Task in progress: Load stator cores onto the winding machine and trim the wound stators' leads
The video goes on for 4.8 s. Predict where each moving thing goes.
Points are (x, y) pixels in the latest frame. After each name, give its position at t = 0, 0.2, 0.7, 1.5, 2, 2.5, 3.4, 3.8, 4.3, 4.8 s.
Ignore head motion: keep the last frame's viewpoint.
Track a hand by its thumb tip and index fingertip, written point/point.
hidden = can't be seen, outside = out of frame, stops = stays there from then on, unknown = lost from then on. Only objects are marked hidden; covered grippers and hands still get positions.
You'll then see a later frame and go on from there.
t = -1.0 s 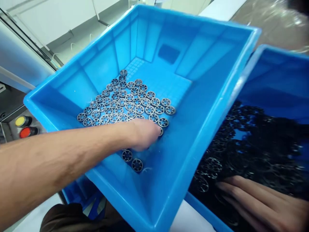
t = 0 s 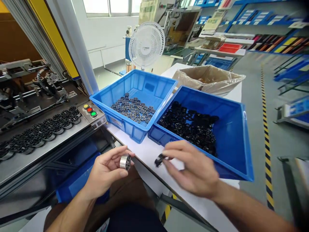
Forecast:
steel stator core: (125, 162) (123, 176) (115, 186) (107, 190) (113, 184) (112, 184) (115, 183) (117, 184) (115, 190) (114, 189)
black plastic insulator cap: (159, 160) (131, 177) (121, 189) (135, 185) (135, 182) (134, 184) (123, 185) (121, 187) (119, 194) (120, 192)
left hand: (127, 172)/(127, 149) (128, 190)/(127, 165) (125, 203)/(121, 173) (101, 199)/(115, 176) (121, 189)/(116, 174) (126, 191)/(114, 178) (119, 194)/(119, 171) (124, 200)/(123, 174) (122, 209)/(122, 179) (118, 202)/(122, 176)
right hand: (165, 157)/(160, 153) (138, 177)/(133, 179) (129, 184)/(121, 182) (135, 191)/(133, 176) (138, 188)/(135, 175) (136, 191)/(133, 178) (125, 191)/(122, 179) (122, 192)/(120, 180) (125, 197)/(116, 194) (122, 201)/(119, 187)

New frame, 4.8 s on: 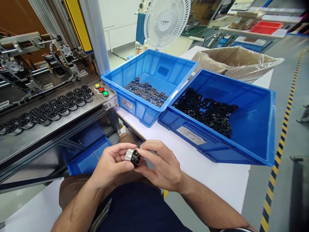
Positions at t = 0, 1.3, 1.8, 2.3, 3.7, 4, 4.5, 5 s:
steel stator core: (130, 155) (126, 155) (113, 156) (109, 164) outside outside outside outside
black plastic insulator cap: (136, 158) (123, 157) (111, 156) (106, 164) hidden hidden hidden hidden
black plastic insulator cap: hidden hidden hidden (193, 121) outside outside outside outside
left hand: (134, 166)/(136, 146) (136, 162)/(134, 143) (120, 163)/(122, 142) (120, 177)/(119, 152) outside outside outside outside

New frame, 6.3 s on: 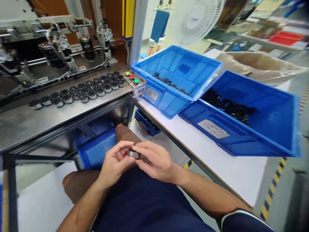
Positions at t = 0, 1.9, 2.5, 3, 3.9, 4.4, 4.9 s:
steel stator core: (134, 154) (50, 121) stops
left hand: (134, 159)/(132, 144) (23, 135)/(14, 120) outside outside outside outside outside

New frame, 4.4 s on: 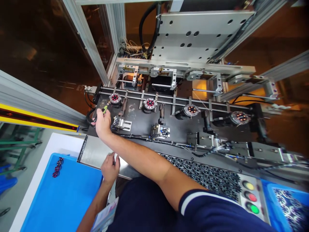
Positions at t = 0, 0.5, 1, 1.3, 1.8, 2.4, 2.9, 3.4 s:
green-handled wire cutters: (104, 110) (105, 109) (123, 133) (141, 119) (144, 115) (142, 133) (199, 127) (199, 125)
right hand: (98, 108)/(99, 110) (99, 108)/(100, 109) (117, 145)/(115, 131) (138, 118)/(137, 116) (141, 114)/(139, 114) (142, 144)/(139, 131) (197, 126)/(190, 122) (197, 124)/(191, 122)

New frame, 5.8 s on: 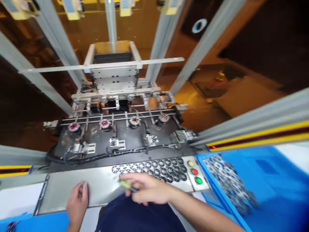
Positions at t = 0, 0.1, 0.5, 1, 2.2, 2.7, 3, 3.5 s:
green-handled wire cutters: (127, 185) (119, 186) (101, 187) stops
red wound stator: (74, 127) (74, 127) (74, 127) (74, 127) (77, 130) (69, 177) (76, 197) (73, 191)
red wound stator: (105, 124) (105, 124) (105, 124) (105, 124) (106, 126) (103, 187) (86, 192) (85, 186)
left hand: (87, 185)/(85, 184) (91, 185)/(93, 187) (97, 196)/(101, 197) (62, 147)/(60, 139) (80, 129)/(79, 126) (70, 179)/(73, 177) (81, 197)/(80, 195) (110, 132)/(110, 123)

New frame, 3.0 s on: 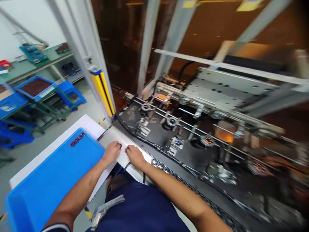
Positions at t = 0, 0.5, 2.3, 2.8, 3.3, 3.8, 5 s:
steel stator core: (158, 167) (158, 167) (158, 167) (158, 167) (158, 167) (158, 169) (147, 162)
copper wound stator: (208, 140) (208, 140) (228, 133) (179, 130) (145, 141) (121, 148) (121, 148)
copper wound stator: (259, 168) (259, 168) hidden (285, 162) (128, 159) (125, 153) (125, 153)
left hand: (123, 149)/(122, 147) (188, 124)/(192, 117) (220, 133)/(216, 134) (169, 137)/(167, 137) unknown
right hand: (127, 154)/(124, 154) (269, 158)/(253, 151) unknown

